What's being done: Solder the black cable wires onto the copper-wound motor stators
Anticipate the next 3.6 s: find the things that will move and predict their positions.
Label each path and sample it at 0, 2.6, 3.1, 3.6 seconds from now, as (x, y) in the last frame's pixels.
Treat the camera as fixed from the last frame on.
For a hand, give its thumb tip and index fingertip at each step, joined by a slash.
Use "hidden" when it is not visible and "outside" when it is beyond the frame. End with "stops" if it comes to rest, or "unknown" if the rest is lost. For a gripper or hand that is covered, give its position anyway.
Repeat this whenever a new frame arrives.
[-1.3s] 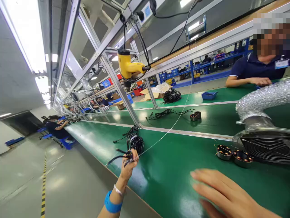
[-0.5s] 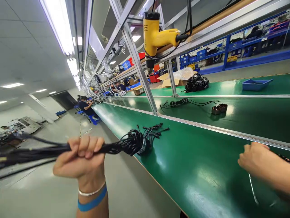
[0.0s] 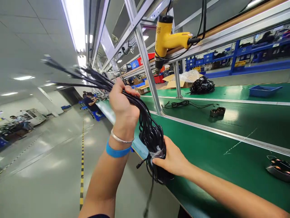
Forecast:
clear plastic wrap: (157, 154) (174, 157) (183, 150) (191, 148)
right hand: (155, 162)/(157, 139) (192, 158)/(186, 161) (184, 151)/(184, 146) (197, 149)/(194, 149)

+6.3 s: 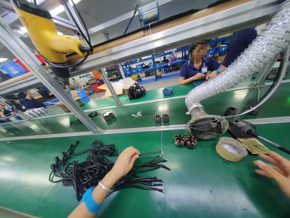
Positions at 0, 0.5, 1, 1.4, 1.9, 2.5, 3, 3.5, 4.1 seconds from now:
bundle of black cables: (93, 171) (98, 166) stops
soldering iron: (267, 141) (279, 149) outside outside (229, 173) (221, 187) (215, 183) stops
copper-wound motor stator: (166, 118) (162, 117) (157, 118) (169, 137) (213, 163) (215, 186) (210, 181) (211, 178) (211, 179)
copper-wound motor stator: (158, 119) (157, 124) (156, 130) (155, 136) (190, 154) stops
left hand: (137, 156)/(139, 159) (158, 121)/(157, 117) (153, 121)/(153, 119) (155, 139)/(161, 140) (186, 165)/(192, 160) (202, 177)/(192, 182) (199, 172)/(190, 179) (203, 174)/(195, 186) (206, 187)/(198, 199)

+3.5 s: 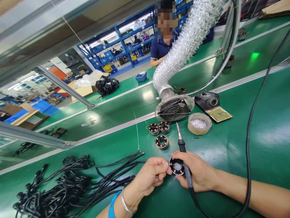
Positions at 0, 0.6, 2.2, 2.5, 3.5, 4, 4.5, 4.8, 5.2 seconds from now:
soldering iron: (185, 163) (185, 165) hidden (189, 164) (180, 162) (173, 171) (178, 160) (175, 164) (176, 169)
copper-wound motor stator: (177, 165) (177, 167) hidden (176, 170) (174, 167) (165, 169) (167, 170) (169, 167) (169, 168)
single black cable: hidden hidden hidden (102, 188) (159, 170) (160, 170) (155, 168) (160, 169) (161, 171)
left hand: (170, 163)/(167, 175) (173, 177)/(170, 187) (99, 152)/(97, 158) (116, 195)/(124, 196) (165, 169)/(167, 174) (159, 163)/(160, 173) (160, 167)/(160, 174) (162, 165)/(159, 172) (163, 163)/(159, 169)

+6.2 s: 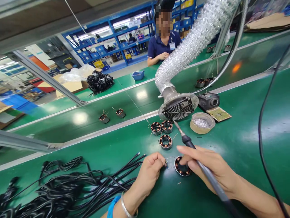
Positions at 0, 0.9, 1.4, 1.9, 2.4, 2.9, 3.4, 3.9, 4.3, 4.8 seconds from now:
soldering iron: (203, 166) (223, 167) (220, 168) (217, 180) (218, 178) (218, 177) (217, 178) (219, 178) (220, 175) (195, 171)
left hand: (167, 158)/(163, 164) (166, 159)/(165, 164) (167, 158)/(165, 164) (167, 159)/(166, 164) (166, 159)/(165, 164) (165, 158)/(165, 164) (165, 159)/(165, 165) (165, 159)/(165, 164) (165, 160)/(165, 164) (171, 160)/(167, 170)
right hand: (189, 161)/(177, 150) (200, 160)/(197, 160) (196, 161)/(192, 160) (197, 171)/(189, 170) (201, 171)/(193, 169) (200, 171)/(193, 168) (201, 171)/(193, 170) (202, 170)/(192, 165) (200, 168)/(192, 162) (178, 162)/(169, 161)

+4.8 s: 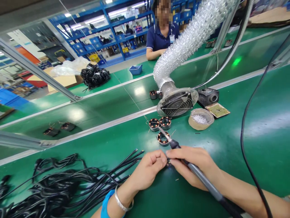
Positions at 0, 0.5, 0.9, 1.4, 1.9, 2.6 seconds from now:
soldering iron: (194, 168) (186, 168) (186, 169) (188, 166) (191, 166) (221, 165)
single black cable: (167, 162) (158, 166) (164, 165) (163, 167) (165, 165) (164, 164)
right hand: (176, 159)/(168, 158) (172, 160)/(163, 159) (176, 162)/(164, 160) (177, 169)/(167, 157) (179, 158)/(171, 153) (197, 163)/(190, 160)

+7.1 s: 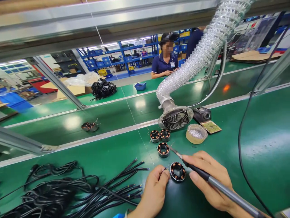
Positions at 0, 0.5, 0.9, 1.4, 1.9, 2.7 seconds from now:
soldering iron: (211, 180) (220, 179) (221, 181) (225, 195) (224, 159) (186, 176)
right hand: (193, 172)/(184, 160) (200, 175)/(194, 173) (201, 177)/(193, 174) (204, 187)/(195, 180) (208, 146)/(205, 141) (179, 172)/(172, 171)

